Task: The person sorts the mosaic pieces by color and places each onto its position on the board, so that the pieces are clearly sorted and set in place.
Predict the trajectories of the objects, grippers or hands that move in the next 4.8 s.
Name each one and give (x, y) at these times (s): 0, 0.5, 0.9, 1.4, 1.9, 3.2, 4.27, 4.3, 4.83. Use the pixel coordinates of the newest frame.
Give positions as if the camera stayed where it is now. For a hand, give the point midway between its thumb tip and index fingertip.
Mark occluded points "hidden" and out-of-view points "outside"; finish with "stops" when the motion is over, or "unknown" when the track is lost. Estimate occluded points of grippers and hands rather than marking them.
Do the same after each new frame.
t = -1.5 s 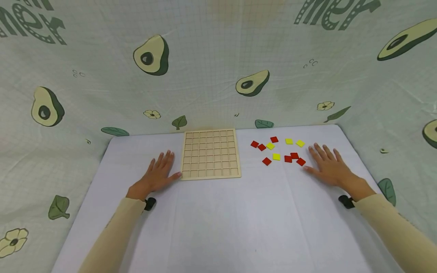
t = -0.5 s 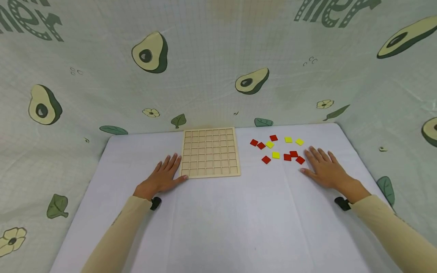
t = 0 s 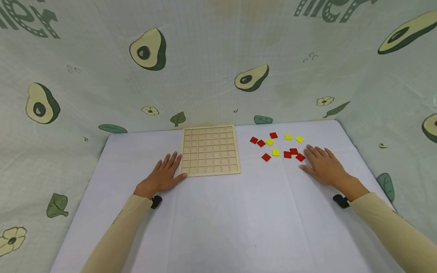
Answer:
red square mosaic tile: (300, 158) (300, 158) (299, 159) (298, 160) (295, 160) (269, 153) (245, 155) (245, 155) (233, 154)
right hand: (307, 161) (305, 160) (304, 161) (303, 162) (300, 163) (274, 156) (248, 156) (247, 156) (235, 155)

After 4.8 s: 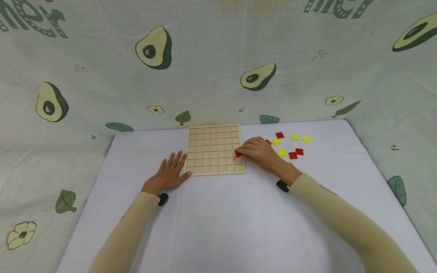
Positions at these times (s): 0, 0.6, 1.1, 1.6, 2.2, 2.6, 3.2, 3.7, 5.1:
red square mosaic tile: (238, 154) (226, 154) (214, 152) (203, 151) (196, 148) (192, 147) stops
right hand: (240, 155) (227, 156) (214, 153) (203, 152) (195, 149) (190, 149) (190, 150) stops

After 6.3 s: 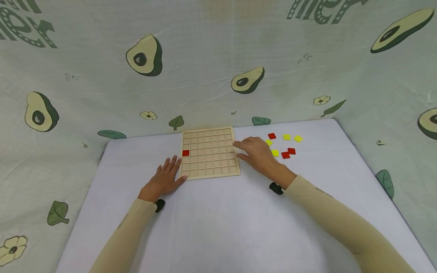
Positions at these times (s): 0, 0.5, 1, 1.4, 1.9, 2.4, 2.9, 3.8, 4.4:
right hand: (236, 150) (264, 156) (283, 158) (290, 158) (291, 158) (290, 159) (289, 157) (290, 160) (289, 161)

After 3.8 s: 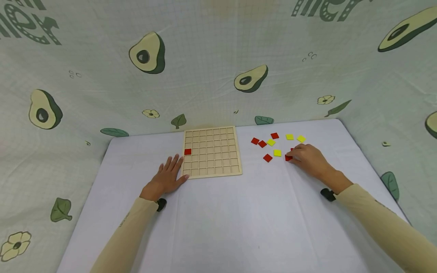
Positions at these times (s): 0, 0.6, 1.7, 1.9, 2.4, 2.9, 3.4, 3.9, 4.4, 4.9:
red square mosaic tile: (289, 158) (289, 159) (285, 153) (286, 153) (284, 152) (283, 153) (283, 152) (280, 152) (271, 151) (257, 150)
right hand: (293, 160) (292, 161) (290, 155) (289, 155) (289, 155) (287, 155) (287, 155) (284, 155) (275, 153) (261, 151)

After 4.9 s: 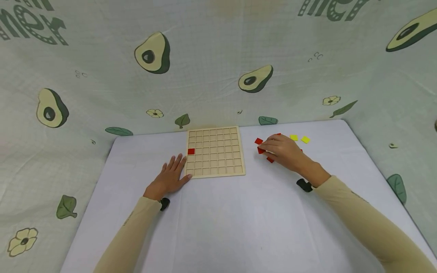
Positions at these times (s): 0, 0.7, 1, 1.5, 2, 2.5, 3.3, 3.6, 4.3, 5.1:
red square mosaic tile: (261, 150) (242, 150) (233, 151) (218, 151) (206, 150) (198, 150) stops
right hand: (264, 152) (244, 151) (234, 151) (219, 152) (206, 151) (197, 151) (197, 151) (198, 152) (197, 152) (201, 156)

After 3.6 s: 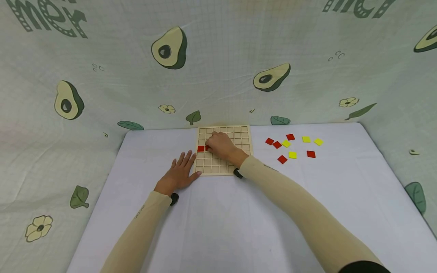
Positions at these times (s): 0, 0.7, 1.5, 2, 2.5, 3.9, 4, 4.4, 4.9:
right hand: (208, 150) (208, 150) (212, 154) (231, 148) (264, 151) (287, 161) (287, 161) (287, 162) (287, 165)

